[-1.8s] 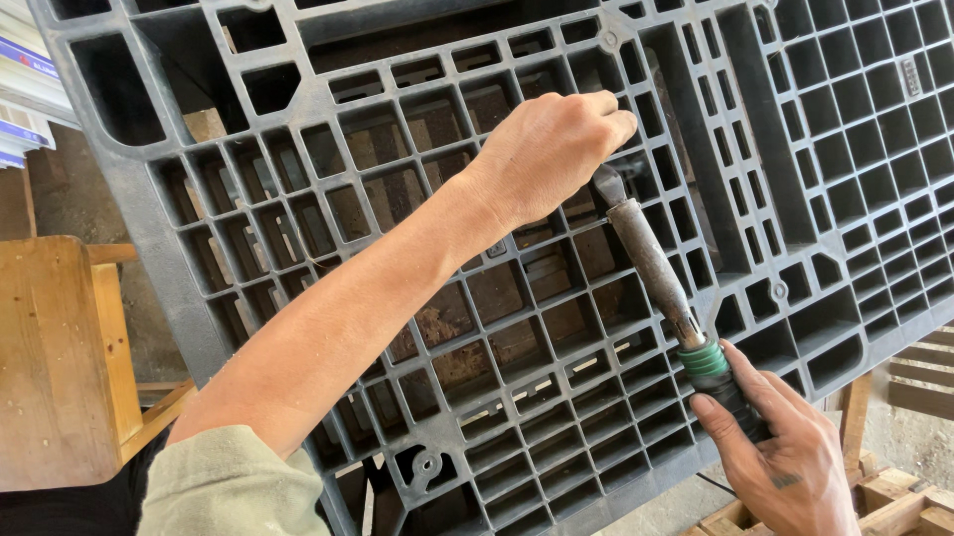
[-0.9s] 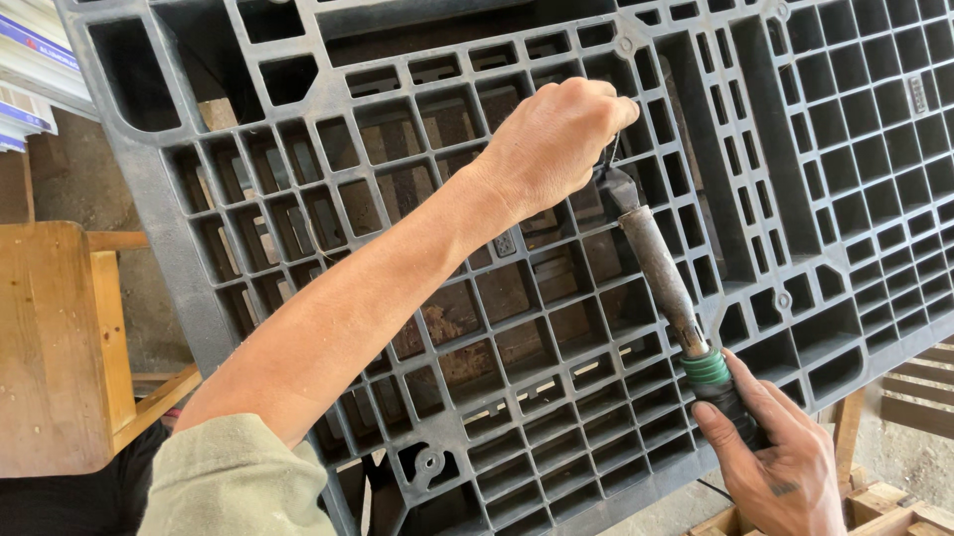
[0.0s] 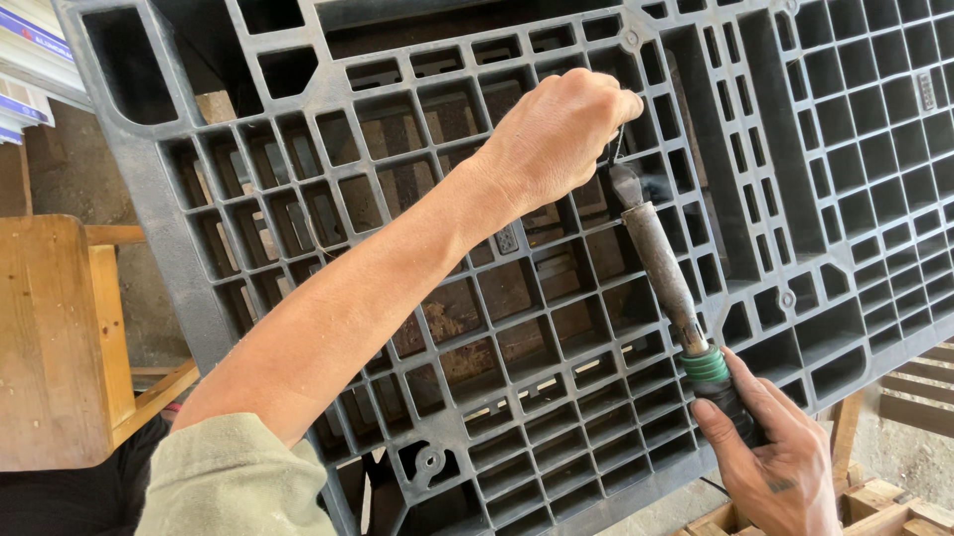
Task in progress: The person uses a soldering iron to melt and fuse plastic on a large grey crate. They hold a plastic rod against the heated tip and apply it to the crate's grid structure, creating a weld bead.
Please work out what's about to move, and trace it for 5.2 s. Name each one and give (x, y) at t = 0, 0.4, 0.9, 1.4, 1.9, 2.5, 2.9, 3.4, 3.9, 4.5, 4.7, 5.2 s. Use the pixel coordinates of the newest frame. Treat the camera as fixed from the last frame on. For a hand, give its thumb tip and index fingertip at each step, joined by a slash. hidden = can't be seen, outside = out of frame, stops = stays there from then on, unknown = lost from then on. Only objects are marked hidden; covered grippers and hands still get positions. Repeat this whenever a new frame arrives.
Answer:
left hand: (599, 124)/(622, 118) (602, 122)/(615, 121) (601, 130)/(599, 137) (603, 132)/(599, 138) (598, 136)/(599, 138) (598, 132)/(601, 138) (598, 136)/(601, 139) (600, 127)/(618, 126) (603, 132)/(630, 133) (607, 142)/(623, 149) stops
right hand: (699, 406)/(727, 352) (696, 401)/(730, 349) (704, 415)/(741, 358) (702, 406)/(743, 351) (703, 406)/(743, 350) (703, 407)/(744, 351) (698, 402)/(744, 349) (707, 419)/(744, 361) (704, 414)/(740, 360) (705, 410)/(739, 355) stops

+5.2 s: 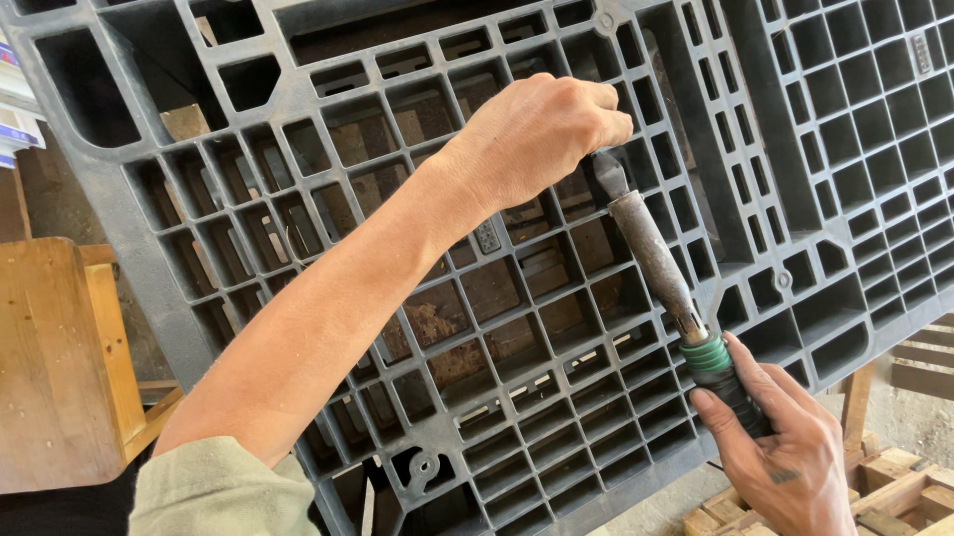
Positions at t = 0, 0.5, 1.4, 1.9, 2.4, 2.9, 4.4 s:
left hand: (584, 128)/(600, 133) (580, 122)/(588, 134) (576, 129)/(575, 143) (566, 136)/(571, 143) (569, 137)/(571, 141) (571, 138)/(571, 141) (569, 130)/(560, 148)

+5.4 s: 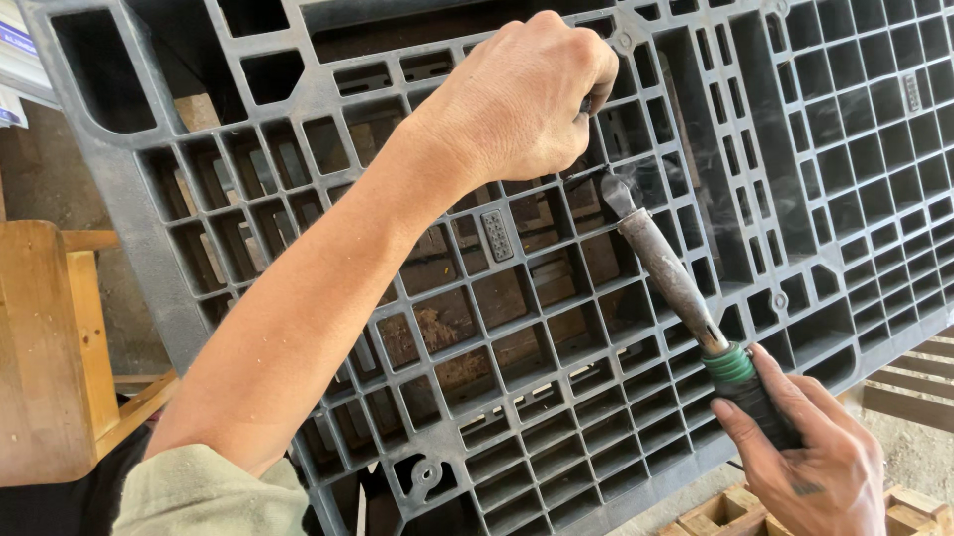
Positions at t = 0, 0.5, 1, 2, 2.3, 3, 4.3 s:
soldering iron with green and black handle: (713, 339) (707, 336) (696, 357) (739, 342) (734, 355) (752, 357) (731, 331)
grey plastic welding strip: (587, 104) (564, 83) outside (337, 59) (313, 79) stops
left hand: (559, 110)/(580, 110) (560, 78)/(579, 73) (405, 2)/outside (402, 131)/(388, 98) (583, 187)/(579, 167) (571, 181)/(577, 181) (577, 180)/(586, 178)
right hand: (723, 408)/(759, 353) (719, 407)/(755, 351) (707, 410)/(739, 362) (752, 407)/(777, 352) (751, 419)/(778, 360) (777, 429)/(802, 365) (756, 408)/(790, 346)

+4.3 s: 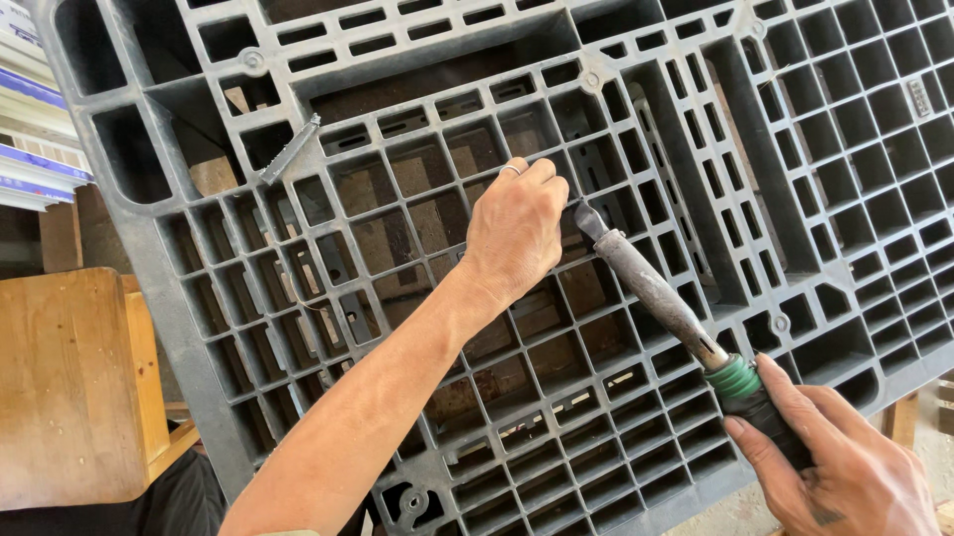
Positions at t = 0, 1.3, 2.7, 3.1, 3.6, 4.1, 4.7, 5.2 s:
right hand: (739, 432)/(773, 367) (738, 438)/(777, 374) (733, 435)/(771, 371) (741, 436)/(779, 372) (743, 435)/(781, 369) (741, 438)/(779, 369) (745, 451)/(786, 381) (736, 441)/(778, 370)

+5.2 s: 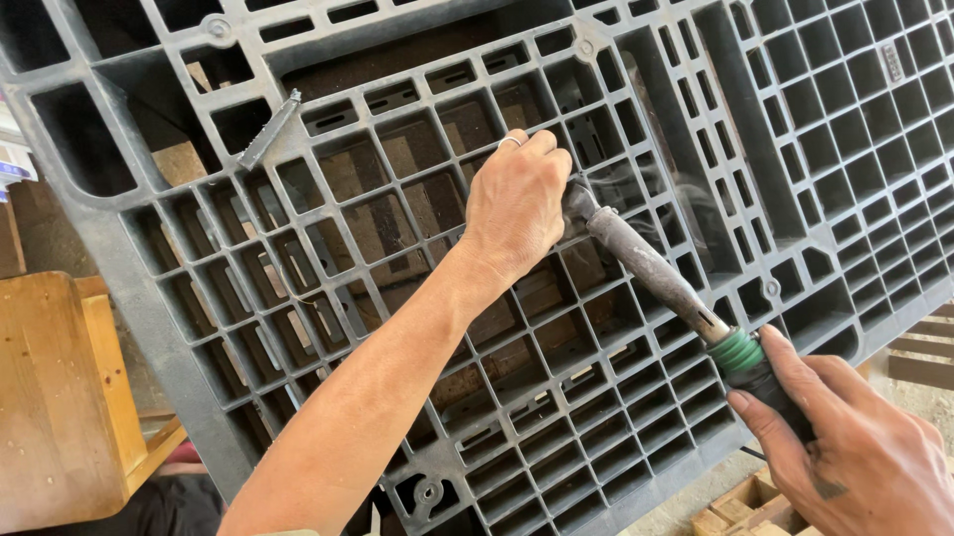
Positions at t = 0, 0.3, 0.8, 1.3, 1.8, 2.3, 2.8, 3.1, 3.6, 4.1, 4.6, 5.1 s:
soldering iron with green and black handle: (714, 328) (717, 323) (722, 325) (707, 340) (727, 345) (723, 356) (718, 397) (711, 364) (769, 345) (856, 256) (902, 327) (858, 393)
left hand: (546, 201)/(551, 189) (545, 188)/(549, 190) (542, 184)/(547, 191) (540, 187)/(556, 187) (543, 186)/(556, 190) (547, 184)/(556, 187) (532, 187)/(536, 187) (532, 189)/(545, 189) (532, 176)/(541, 185) outside/(807, 391) outside/(891, 476) (511, 370)/(513, 344)
right hand: (735, 407)/(773, 337) (739, 401)/(777, 330) (746, 389)/(779, 333) (729, 413)/(757, 354) (754, 419)/(772, 358) (756, 438)/(770, 375) (804, 477)/(735, 453) (805, 445)/(742, 489) (844, 452)/(798, 385) outside/(862, 341) (842, 444)/outside outside

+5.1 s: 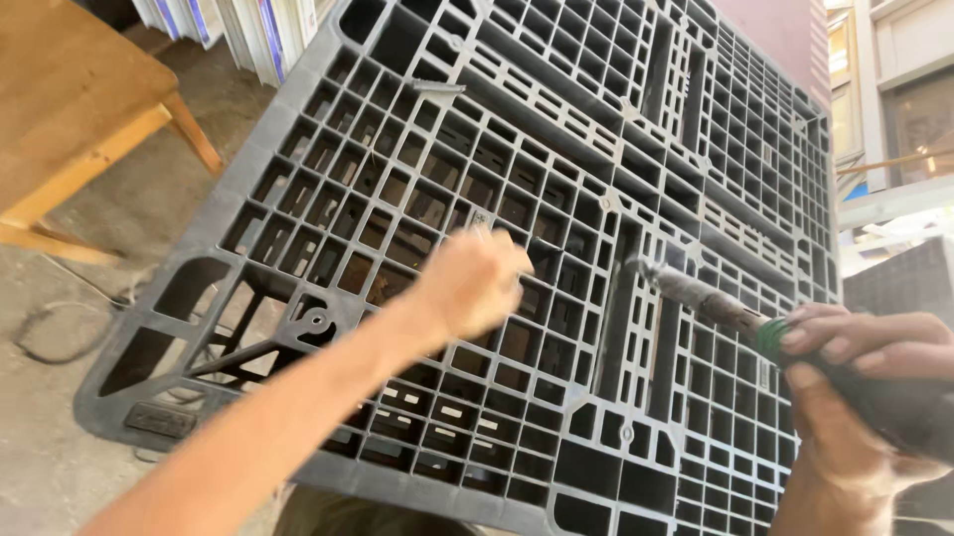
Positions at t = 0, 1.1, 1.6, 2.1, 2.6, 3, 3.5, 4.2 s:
soldering iron with green and black handle: (757, 328) (607, 212) (603, 206) (601, 178) (635, 185) (609, 175) (583, 167) (619, 184)
left hand: (527, 296)/(542, 282) (536, 225)/(551, 221) (539, 224)/(553, 216) (540, 223)/(555, 224) (546, 213)/(560, 222) (556, 217)/(564, 206) (551, 208)/(573, 226) (551, 213)/(571, 227)
right hand: (796, 349)/(863, 358) (569, 193)/(628, 159) (573, 187)/(623, 171) (546, 181)/(600, 143) (618, 143)/(658, 107) (588, 149)/(644, 92) (562, 143)/(621, 67) (614, 133)/(635, 115)

